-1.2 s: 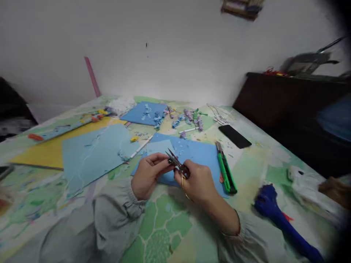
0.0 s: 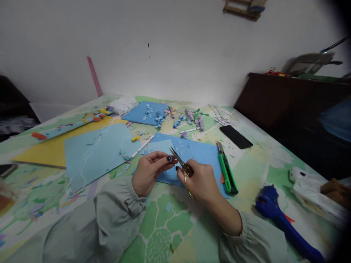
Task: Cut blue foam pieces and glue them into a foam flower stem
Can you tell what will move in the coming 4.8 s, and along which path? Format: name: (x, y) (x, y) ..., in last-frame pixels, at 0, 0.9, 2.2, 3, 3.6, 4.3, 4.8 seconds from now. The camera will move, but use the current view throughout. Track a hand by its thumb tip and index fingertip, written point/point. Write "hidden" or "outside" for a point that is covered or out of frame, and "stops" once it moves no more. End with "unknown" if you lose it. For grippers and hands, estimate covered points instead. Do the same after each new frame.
left hand: (172, 158)/(169, 157) (174, 159)/(172, 158) (174, 159)/(169, 155) (171, 156)/(165, 152) (172, 159)/(166, 151) (169, 156)/(162, 149) (169, 155)/(165, 149)
right hand: (180, 169)/(184, 173) (179, 171)/(184, 176) (181, 172)/(185, 176) (180, 171)/(185, 176) (181, 172)/(185, 177) (181, 172)/(185, 178) (178, 174)/(187, 182)

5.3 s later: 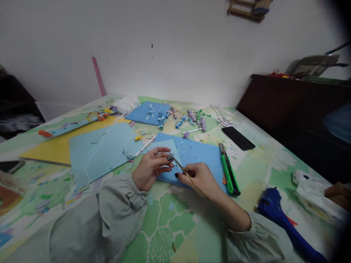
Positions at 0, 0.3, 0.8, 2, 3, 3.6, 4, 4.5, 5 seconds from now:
small gold-handled scissors: (185, 172) (184, 172) (185, 172) (185, 171) (185, 172) (185, 172) (185, 171) (198, 157) (200, 155)
small light blue foam piece: (172, 156) (171, 157) (171, 157) (171, 156) (168, 155) (167, 155) (167, 155) (176, 175) (187, 183)
left hand: (173, 159)/(170, 149) (171, 160)/(168, 150) (171, 160)/(166, 150) (170, 158)/(163, 150) (168, 155)/(161, 148) (168, 155)/(161, 147) (168, 154)/(161, 147) (177, 173)/(182, 171) (189, 183)/(186, 178)
right hand: (179, 175)/(189, 182) (179, 176)/(189, 184) (180, 176)/(191, 182) (179, 174)/(192, 182) (179, 176)/(192, 182) (180, 176)/(192, 182) (180, 175)/(191, 183) (200, 163)/(200, 163) (193, 165)/(190, 169)

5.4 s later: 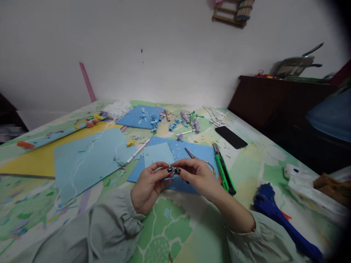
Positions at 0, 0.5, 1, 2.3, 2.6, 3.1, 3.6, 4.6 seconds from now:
small light blue foam piece: (173, 169) (175, 170) (174, 170) (175, 171) (161, 158) (154, 158) (152, 160) hidden
left hand: (172, 170)/(168, 166) (170, 173)/(170, 165) (170, 173)/(169, 166) (178, 173)/(174, 171) (161, 159)/(159, 159) (153, 158)/(151, 157) unknown
right hand: (176, 171)/(171, 169) (175, 171)/(171, 169) (176, 171)/(170, 169) (178, 169)/(177, 176) (182, 164)/(175, 166) (180, 165)/(175, 168) (185, 165)/(182, 163) (177, 166)/(175, 166)

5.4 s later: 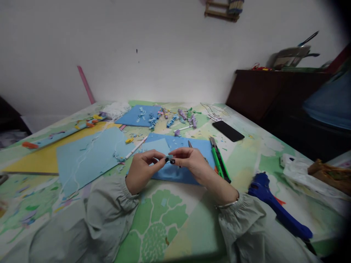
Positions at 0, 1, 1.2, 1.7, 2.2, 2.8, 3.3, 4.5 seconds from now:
left hand: (168, 159)/(168, 161) (169, 157)/(167, 158) (168, 157)/(163, 150) (170, 158)/(165, 156) (171, 162)/(168, 159) (170, 161)/(166, 158) (169, 161)/(164, 155) (170, 164)/(166, 159)
right hand: (171, 162)/(171, 155) (171, 163)/(171, 161) (172, 162)/(172, 160) (173, 157)/(175, 156) (171, 160)/(173, 159) (170, 160)/(175, 157) (169, 160)/(171, 162) (172, 165)/(171, 167)

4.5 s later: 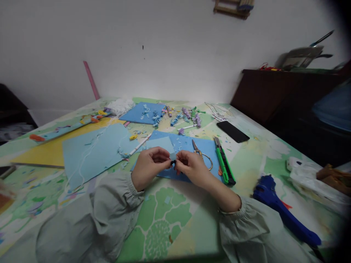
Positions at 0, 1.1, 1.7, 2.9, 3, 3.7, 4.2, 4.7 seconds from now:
small gold-handled scissors: (199, 152) (199, 152) (194, 146) (180, 163) (179, 164) (177, 164) (178, 165) (183, 157)
small light blue foam piece: (173, 156) (173, 157) (171, 155) (167, 146) (168, 147) (168, 149) (169, 151) (164, 155)
left hand: (175, 163)/(170, 157) (176, 162)/(172, 164) (174, 161)/(168, 161) (164, 149)/(163, 148) (166, 149)/(164, 149) (166, 150)/(165, 151) (166, 151)/(164, 151) (165, 151)/(159, 153)
right hand: (176, 163)/(175, 166) (177, 161)/(173, 164) (190, 155)/(186, 155) (172, 165)/(183, 172) (170, 166)/(183, 173) (168, 165)/(183, 174) (168, 166)/(185, 173) (175, 156)/(187, 166)

